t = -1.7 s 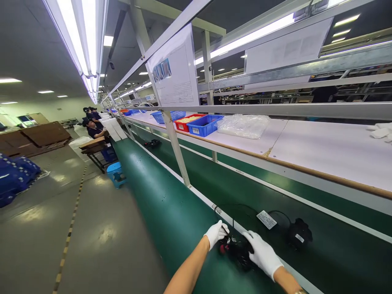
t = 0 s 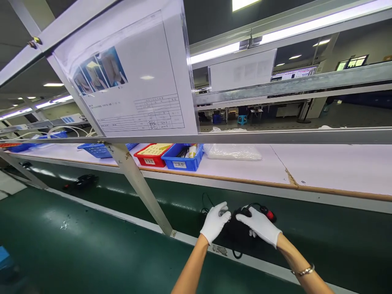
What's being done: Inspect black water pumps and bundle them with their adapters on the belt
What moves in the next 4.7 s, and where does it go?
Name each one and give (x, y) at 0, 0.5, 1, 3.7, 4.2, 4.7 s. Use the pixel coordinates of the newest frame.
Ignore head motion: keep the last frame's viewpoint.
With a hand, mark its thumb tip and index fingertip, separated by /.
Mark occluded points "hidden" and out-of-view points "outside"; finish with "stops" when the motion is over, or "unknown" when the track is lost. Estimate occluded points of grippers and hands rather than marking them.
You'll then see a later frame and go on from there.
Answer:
black power adapter with coiled cord: (240, 219) (220, 215) (211, 210) hidden hidden hidden
left hand: (231, 213)/(228, 205) (207, 206)/(217, 207) (195, 204)/(207, 205) unknown
right hand: (235, 215)/(239, 215) (221, 210)/(219, 206) (218, 193)/(212, 201) unknown

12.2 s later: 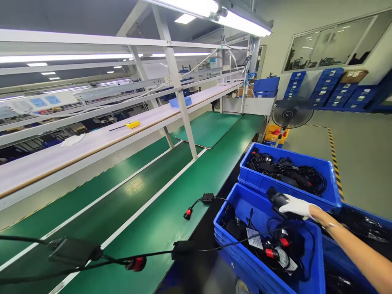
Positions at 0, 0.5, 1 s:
black water pump with cable: (279, 202) (191, 189) (90, 199)
right hand: (280, 202)/(277, 200) (188, 193)/(188, 188) (72, 210)/(97, 191)

